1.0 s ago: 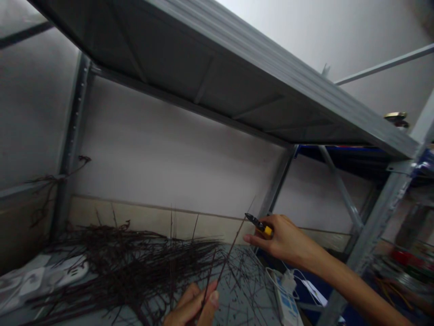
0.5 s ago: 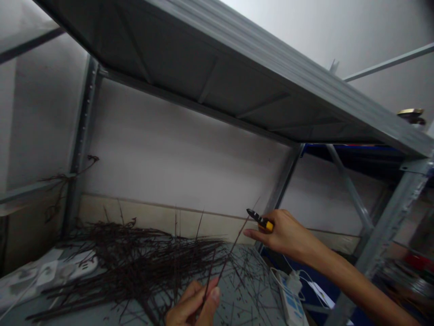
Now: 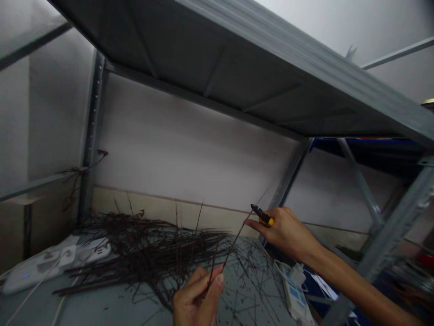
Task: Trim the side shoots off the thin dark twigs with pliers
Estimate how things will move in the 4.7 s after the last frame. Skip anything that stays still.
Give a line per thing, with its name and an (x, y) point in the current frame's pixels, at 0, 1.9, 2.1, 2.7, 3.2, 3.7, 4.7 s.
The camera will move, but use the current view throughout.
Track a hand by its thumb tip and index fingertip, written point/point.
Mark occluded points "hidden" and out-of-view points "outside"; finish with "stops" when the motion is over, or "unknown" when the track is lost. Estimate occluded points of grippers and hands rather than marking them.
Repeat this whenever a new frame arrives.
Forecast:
yellow-handled pliers: (264, 217) (248, 266) (274, 243) (280, 227) (280, 226) (278, 226) (239, 223)
bunch of thin dark twigs: (210, 282) (213, 265) (209, 265) (205, 266) (204, 266) (203, 265) (191, 273)
left hand: (224, 277)/(224, 268) (235, 263)/(219, 275) (230, 263)/(219, 275) (227, 267)/(223, 269) (226, 266)/(221, 269) (225, 265)/(221, 268) (213, 267)/(208, 279)
right hand: (248, 218)/(268, 234) (236, 275)/(242, 272) (257, 248)/(264, 249) (269, 228)/(275, 236) (269, 230)/(276, 236) (268, 229)/(274, 235) (224, 224)/(233, 239)

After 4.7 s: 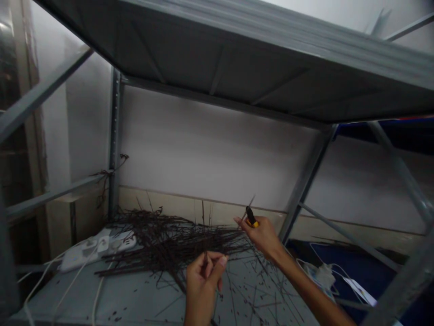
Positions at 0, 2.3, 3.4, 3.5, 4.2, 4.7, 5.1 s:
yellow-handled pliers: (252, 218) (288, 296) (248, 230) (247, 229) (242, 228) stops
bunch of thin dark twigs: (205, 262) (217, 248) (208, 247) (207, 246) (204, 247) stops
left hand: (225, 257)/(222, 269) (237, 251)/(234, 251) (228, 246)/(226, 248) (227, 245)/(224, 248) (222, 243)/(221, 246) (220, 243)/(218, 248) (219, 244)/(220, 251)
right hand: (236, 219)/(247, 233) (275, 297)/(266, 285) (243, 229)/(247, 235) (242, 229)/(245, 234) (235, 233)/(240, 231) (232, 235)/(238, 241) (232, 237)/(237, 239)

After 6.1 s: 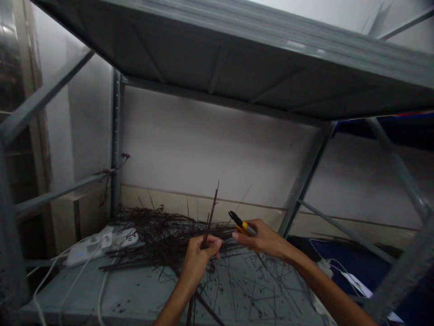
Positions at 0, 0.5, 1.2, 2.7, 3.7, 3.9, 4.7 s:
yellow-handled pliers: (242, 225) (241, 223) (245, 222) (245, 222) (227, 227) (231, 232) (232, 238)
bunch of thin dark twigs: (204, 244) (204, 245) (206, 243) (206, 245) (192, 239) (197, 238) (204, 226)
left hand: (221, 239)/(222, 246) (222, 241)/(223, 249) (222, 239)/(225, 244) (222, 242)/(225, 248) (201, 229)/(203, 241) (203, 226)/(204, 243) (223, 219)/(209, 227)
right hand: (233, 234)/(240, 239) (232, 232)/(248, 238) (235, 231)/(243, 232) (237, 226)/(247, 231) (213, 232)/(218, 235) (226, 227)/(218, 237) (220, 240)/(222, 241)

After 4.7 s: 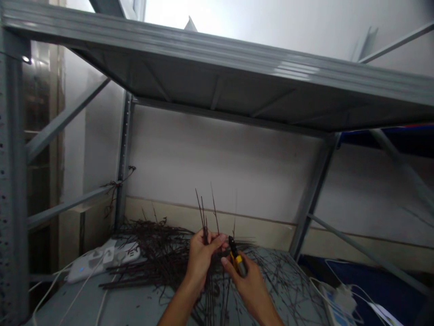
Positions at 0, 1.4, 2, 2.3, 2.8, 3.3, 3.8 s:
yellow-handled pliers: (237, 256) (263, 225) (241, 250) (236, 251) (269, 271) (246, 266) (248, 237)
bunch of thin dark twigs: (206, 243) (217, 251) (210, 256) (203, 249) (204, 244) (213, 249) (214, 250)
left hand: (225, 236)/(212, 244) (240, 254)/(233, 257) (228, 246)/(213, 254) (214, 233)/(209, 240) (215, 230)/(211, 229) (233, 242)/(232, 243) (236, 248)/(234, 247)
right hand: (223, 259)/(226, 259) (254, 230)/(260, 230) (231, 254)/(238, 259) (221, 255)/(225, 263) (258, 259)/(252, 268) (233, 265)/(234, 263) (244, 242)/(248, 240)

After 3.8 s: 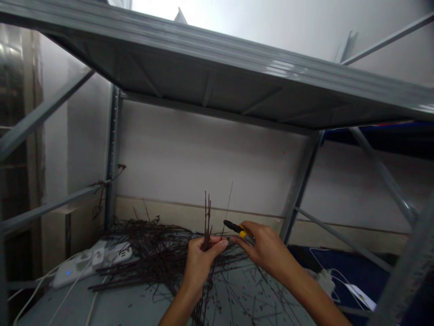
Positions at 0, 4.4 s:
left hand: (227, 242)/(225, 241) (156, 229)/(155, 233)

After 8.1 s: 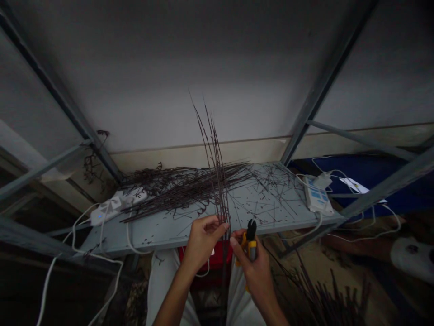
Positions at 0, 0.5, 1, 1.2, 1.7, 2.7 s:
yellow-handled pliers: (251, 240) (245, 227) (237, 229) (237, 229) (240, 231) (241, 222)
bunch of thin dark twigs: (224, 213) (224, 223) (221, 222) (220, 223) (220, 230) (219, 222)
left hand: (230, 223)/(228, 233) (227, 235)/(228, 234) (224, 229)/(223, 227) (224, 229)/(221, 227) (218, 229)/(217, 227) (224, 225)/(222, 222)
right hand: (234, 239)/(237, 236) (231, 230)/(235, 226) (226, 233)/(227, 227) (225, 234)/(226, 227) (223, 237)/(229, 231) (237, 230)/(239, 213)

